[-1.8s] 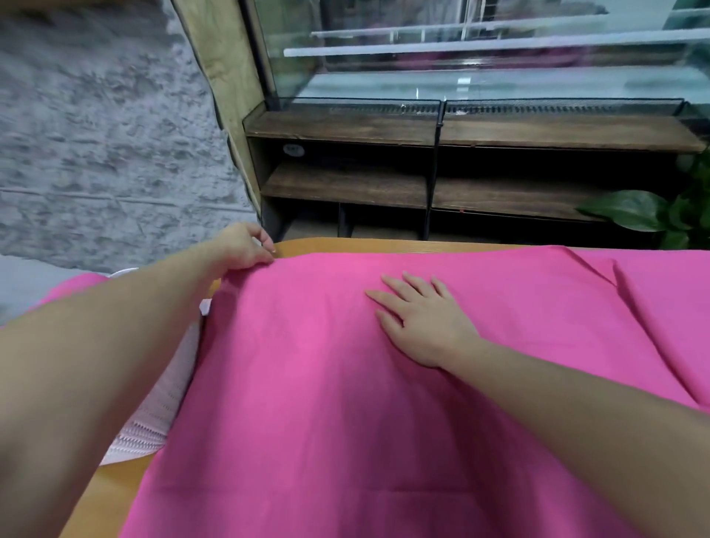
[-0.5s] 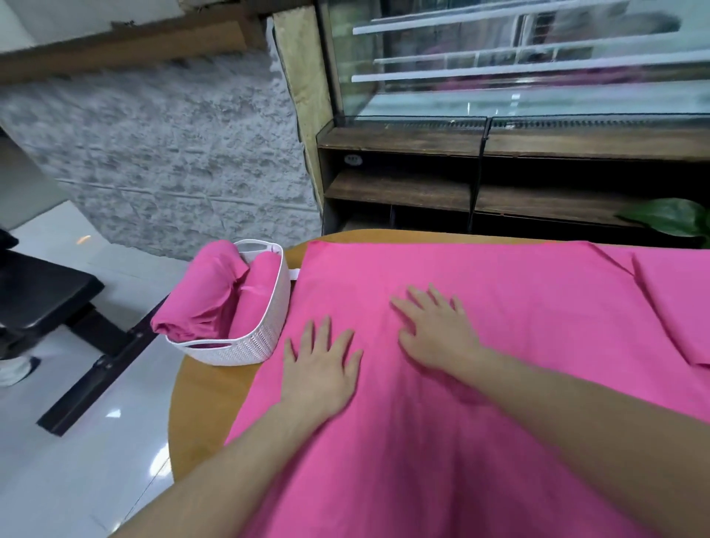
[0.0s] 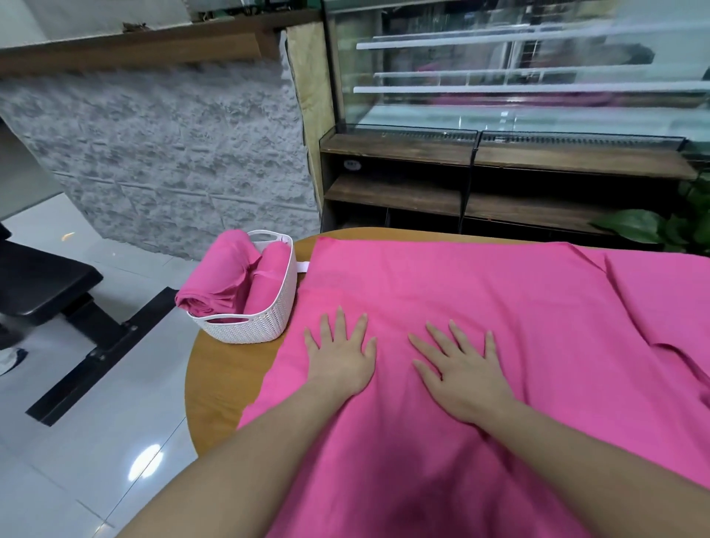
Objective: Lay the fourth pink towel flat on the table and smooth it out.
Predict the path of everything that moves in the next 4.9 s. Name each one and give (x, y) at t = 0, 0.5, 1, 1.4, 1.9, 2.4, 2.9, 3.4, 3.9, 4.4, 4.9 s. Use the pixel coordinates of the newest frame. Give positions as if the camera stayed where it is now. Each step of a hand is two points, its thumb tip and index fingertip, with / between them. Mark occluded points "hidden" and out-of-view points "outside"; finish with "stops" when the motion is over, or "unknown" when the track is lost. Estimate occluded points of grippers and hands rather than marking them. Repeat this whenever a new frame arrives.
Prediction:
large pink towel: (532, 355) (540, 363) (547, 356) (529, 377) (527, 393) (512, 394) (512, 410) (503, 425) (497, 427) (519, 429) (519, 382)
left hand: (371, 336)/(362, 311) (397, 328)/(386, 303) (355, 335)/(354, 320) (299, 379)/(293, 361) (300, 395)/(277, 417) (261, 394)/(249, 419) (242, 427)/(260, 433) (220, 502)/(243, 482) (210, 499)/(181, 515) (220, 456)/(200, 471) (420, 384)/(415, 382)
right hand: (416, 359)/(410, 329) (445, 351)/(437, 323) (441, 334)/(434, 312) (367, 387)/(351, 353) (333, 411)/(332, 376) (319, 421)/(319, 384) (339, 434)/(332, 399) (329, 440)/(328, 401) (326, 442)/(328, 401) (343, 442)/(332, 396) (493, 411)/(467, 390)

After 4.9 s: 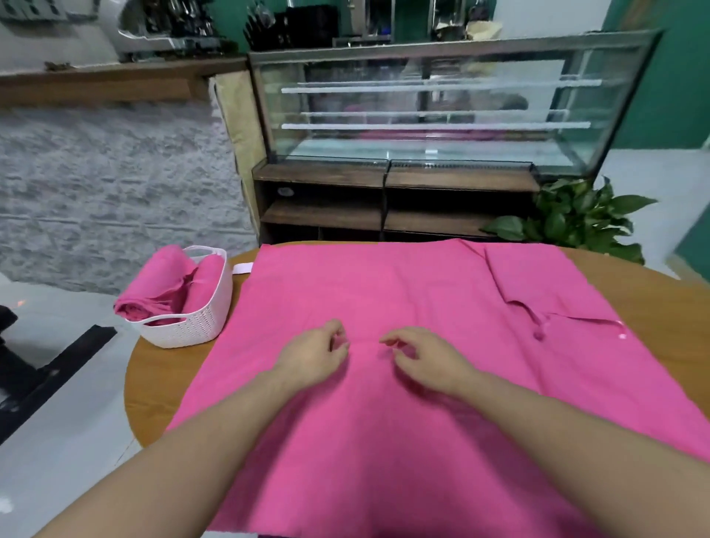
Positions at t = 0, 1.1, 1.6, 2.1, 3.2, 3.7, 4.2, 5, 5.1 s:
large pink towel: (416, 333) (424, 290) (464, 307) (487, 301) (460, 283) (452, 286) (468, 306) (480, 321) (483, 323)
left hand: (345, 344)/(341, 343) (510, 288)/(517, 274) (530, 245)/(539, 229) (543, 227)/(540, 234) (569, 278)/(561, 266) (572, 283)/(567, 276) (610, 339)/(594, 329) (618, 369)/(604, 340) (618, 368)/(602, 341)
right hand: (400, 357)/(382, 345) (535, 285)/(521, 273) (557, 237)/(558, 260) (580, 239)/(580, 250) (580, 253)/(580, 256) (606, 280)/(610, 272) (635, 317)/(649, 306) (686, 352)/outside (700, 369)/outside

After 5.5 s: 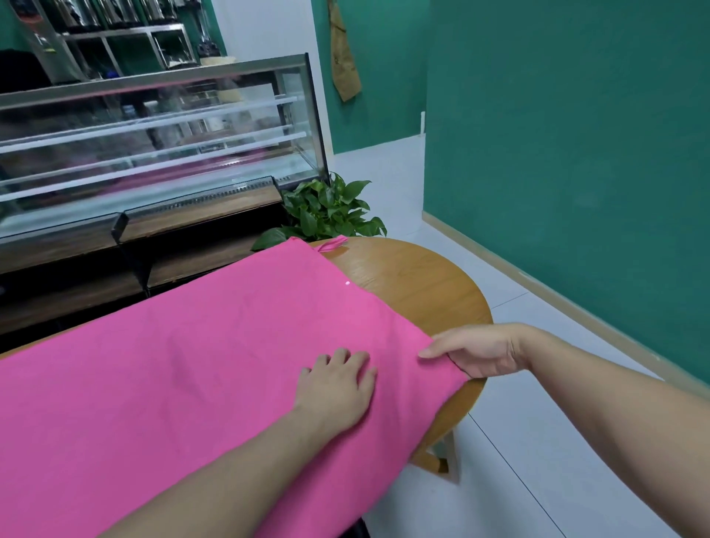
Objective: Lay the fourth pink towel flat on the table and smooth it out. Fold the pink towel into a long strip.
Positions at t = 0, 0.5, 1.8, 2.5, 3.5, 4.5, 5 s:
large pink towel: (200, 383) (203, 400) (177, 402) (176, 380) (171, 370) (143, 403) (133, 420)
left hand: (371, 366)/(365, 352) (381, 387)/(369, 355) (152, 388)/(143, 375) (86, 341)/(91, 334) (121, 356)/(129, 347) (131, 487)/(132, 448) (103, 527)/(92, 485)
right hand: (417, 357)/(405, 369) (449, 361)/(471, 372) (188, 377)/(201, 345) (179, 323)/(193, 302) (173, 338)/(167, 322) (129, 477)/(123, 442) (214, 461)/(225, 416)

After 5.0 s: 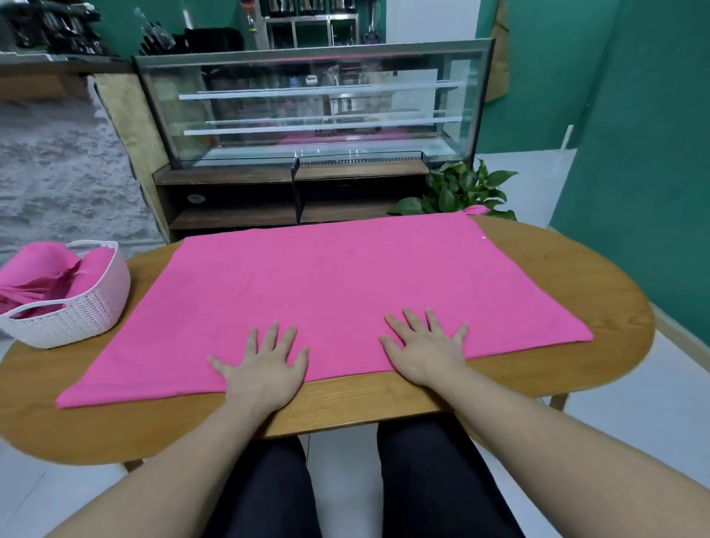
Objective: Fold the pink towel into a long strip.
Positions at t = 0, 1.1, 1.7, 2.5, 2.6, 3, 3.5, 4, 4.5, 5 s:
large pink towel: (333, 286) (340, 290) (335, 292) (346, 289) (345, 290) (353, 293) (361, 329) (361, 321) (352, 284) (349, 297)
left hand: (306, 346)/(295, 322) (302, 347)/(283, 325) (272, 391)/(266, 351) (225, 363)/(246, 347) (245, 367)/(252, 357) (224, 387)/(227, 392) (240, 391)/(240, 386) (254, 282)/(251, 298) (255, 222)/(261, 235) (264, 233)/(268, 242)
right hand: (383, 335)/(388, 311) (355, 357)/(358, 329) (405, 368)/(377, 341) (483, 337)/(459, 330) (468, 337)/(459, 330) (477, 353)/(484, 352) (504, 349)/(508, 358) (441, 281)/(457, 291) (426, 203)/(424, 210) (375, 247)/(381, 247)

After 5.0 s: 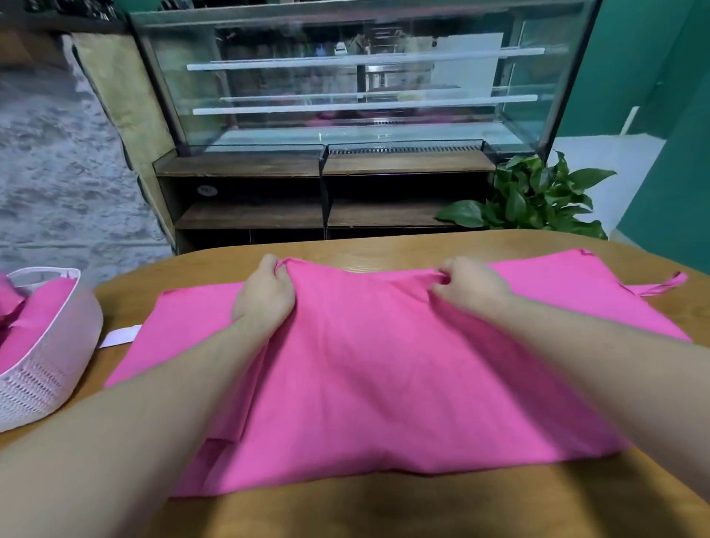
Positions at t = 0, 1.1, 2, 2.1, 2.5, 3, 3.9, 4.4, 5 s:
large pink towel: (394, 361) (393, 349) (415, 386) (416, 390) (410, 393) (369, 409) (339, 411) (337, 413) (385, 390)
left hand: (278, 263)/(282, 274) (251, 294)/(248, 301) (243, 374)/(238, 392) (242, 381)/(239, 398) (187, 408)/(203, 415) (147, 400)/(190, 421) (151, 371)/(149, 381) (156, 380)/(130, 381) (168, 413)/(176, 418)
right hand: (432, 285)/(440, 286) (324, 324)/(317, 303) (362, 367)/(342, 340) (363, 371)/(346, 346) (315, 409)/(249, 386) (202, 316)/(199, 335) (191, 328)/(206, 325) (194, 341)/(189, 319) (192, 402)/(203, 354)

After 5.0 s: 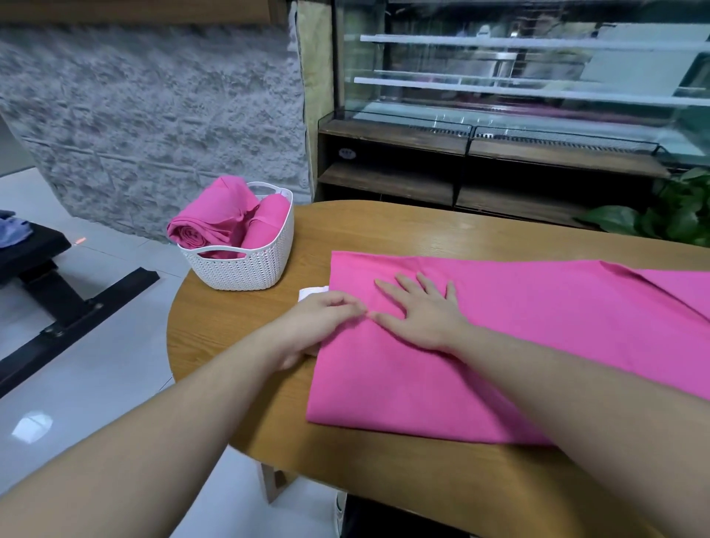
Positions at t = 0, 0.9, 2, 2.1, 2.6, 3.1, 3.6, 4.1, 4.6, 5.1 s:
large pink towel: (560, 344) (587, 361) (541, 350) (539, 345) (563, 353) (590, 367) (690, 378) (680, 376) (695, 391) (687, 396)
left hand: (367, 309)/(370, 316) (324, 369)/(341, 368) (595, 354)/(578, 326) (600, 361)/(580, 328) (606, 363)/(569, 332) outside outside outside outside outside
right hand: (373, 310)/(376, 279) (397, 351)/(396, 321) (650, 375)/(624, 342) (655, 381)/(629, 347) outside outside outside outside outside outside

